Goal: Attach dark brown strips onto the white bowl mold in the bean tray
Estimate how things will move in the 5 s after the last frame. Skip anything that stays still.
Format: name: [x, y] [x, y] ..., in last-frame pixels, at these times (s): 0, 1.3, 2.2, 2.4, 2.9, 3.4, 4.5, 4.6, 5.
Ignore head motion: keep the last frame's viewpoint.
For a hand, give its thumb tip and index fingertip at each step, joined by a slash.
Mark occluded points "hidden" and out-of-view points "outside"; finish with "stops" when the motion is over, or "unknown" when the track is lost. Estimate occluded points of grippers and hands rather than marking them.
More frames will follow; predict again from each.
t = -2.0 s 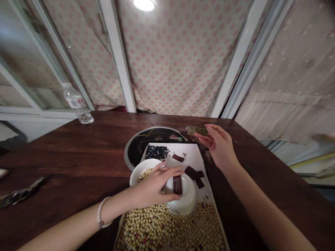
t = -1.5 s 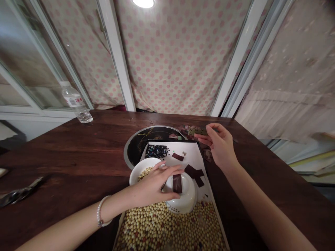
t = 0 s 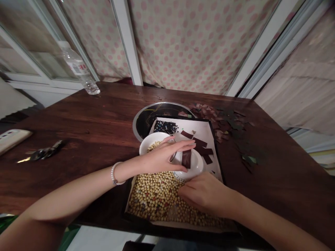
right hand: [183, 196]/[186, 201] [193, 160]/[190, 161] [192, 162]/[191, 163] [193, 159]/[191, 161] [193, 161]/[192, 163] [193, 160]/[192, 161] [193, 160]/[191, 161] [192, 162]/[189, 164] [195, 158]/[190, 159]

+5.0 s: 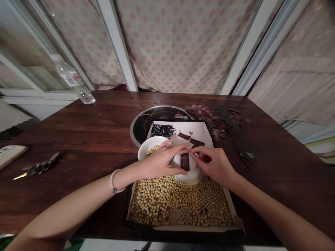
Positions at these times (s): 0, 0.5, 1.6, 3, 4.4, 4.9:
left hand: [187, 176]/[193, 146] [188, 175]/[196, 152] [188, 166]/[192, 166] [186, 178]/[189, 148] [189, 175]/[189, 153] [188, 176]/[189, 153]
right hand: [193, 160]/[189, 161] [194, 160]/[190, 158] [191, 165]/[187, 164] [194, 168]/[187, 166] [191, 163]/[189, 166] [192, 162]/[190, 164]

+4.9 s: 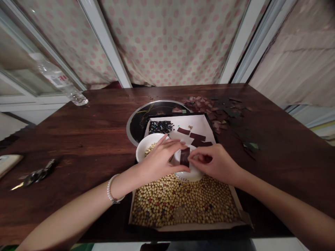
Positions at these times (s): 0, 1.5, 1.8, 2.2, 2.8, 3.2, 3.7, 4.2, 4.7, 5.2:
yellow soybean: hidden hidden [187, 163] [183, 162] [180, 150] [181, 152] [182, 155] [182, 152] [181, 153] hidden
left hand: [190, 174]/[189, 149] [187, 170]/[190, 172] [186, 166]/[191, 165] [184, 167]/[185, 164] [181, 154]/[187, 153] [182, 154]/[187, 153] [184, 159]/[185, 157] [182, 155]/[190, 153] [182, 158]/[187, 155] [164, 142]/[165, 140]
right hand: [193, 158]/[191, 160] [196, 175]/[192, 171] [213, 166]/[199, 163] [204, 177]/[203, 188] [189, 200]/[191, 200] [190, 197]/[194, 199] [189, 194]/[194, 197] [190, 193]/[188, 194] [192, 184]/[188, 184] [195, 159]/[192, 160]

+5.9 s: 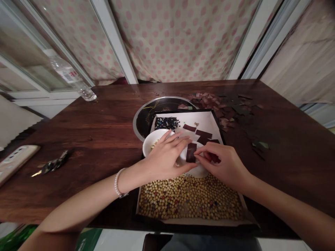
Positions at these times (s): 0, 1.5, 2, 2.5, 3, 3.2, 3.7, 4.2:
right hand: [200, 157]/[196, 157] [200, 153]/[197, 154] [197, 156]/[194, 158] [195, 155]/[194, 157] [195, 157]/[194, 159] [196, 157]/[194, 159] [195, 156]/[193, 158] [200, 150]/[197, 150]

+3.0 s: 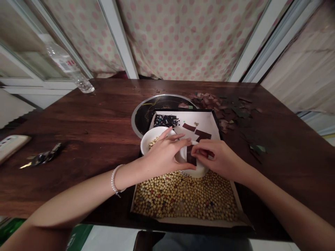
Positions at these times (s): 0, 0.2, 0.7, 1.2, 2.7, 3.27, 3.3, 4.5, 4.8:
left hand: [193, 170]/[193, 145] [193, 169]/[193, 144] [193, 168]/[192, 142] [192, 172]/[191, 138] [170, 139]/[171, 139] [166, 140]/[188, 132] [170, 143]/[190, 133] [194, 166]/[195, 141] [193, 166]/[192, 143]
right hand: [193, 156]/[191, 159] [194, 156]/[192, 159] [193, 156]/[191, 157] [199, 150]/[196, 150] [188, 193]/[186, 192] [190, 190]/[189, 191] [192, 183]/[189, 184] [198, 154]/[195, 154] [197, 155]/[195, 156]

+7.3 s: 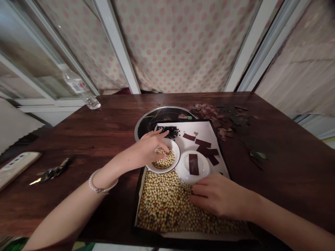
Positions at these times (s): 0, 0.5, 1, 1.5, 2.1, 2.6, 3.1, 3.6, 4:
left hand: [167, 157]/[169, 153] [194, 182]/[198, 147] [196, 177]/[197, 149] [196, 176]/[197, 148] [196, 176]/[197, 150] [197, 177]/[197, 151] [197, 177]/[197, 151] stops
right hand: [195, 201]/[202, 205] [196, 202]/[199, 205] [200, 165]/[195, 164] [201, 161]/[193, 157] [197, 166]/[194, 167] [199, 165]/[196, 165] [200, 165]/[198, 166] [200, 169]/[198, 170] [199, 166]/[199, 167]

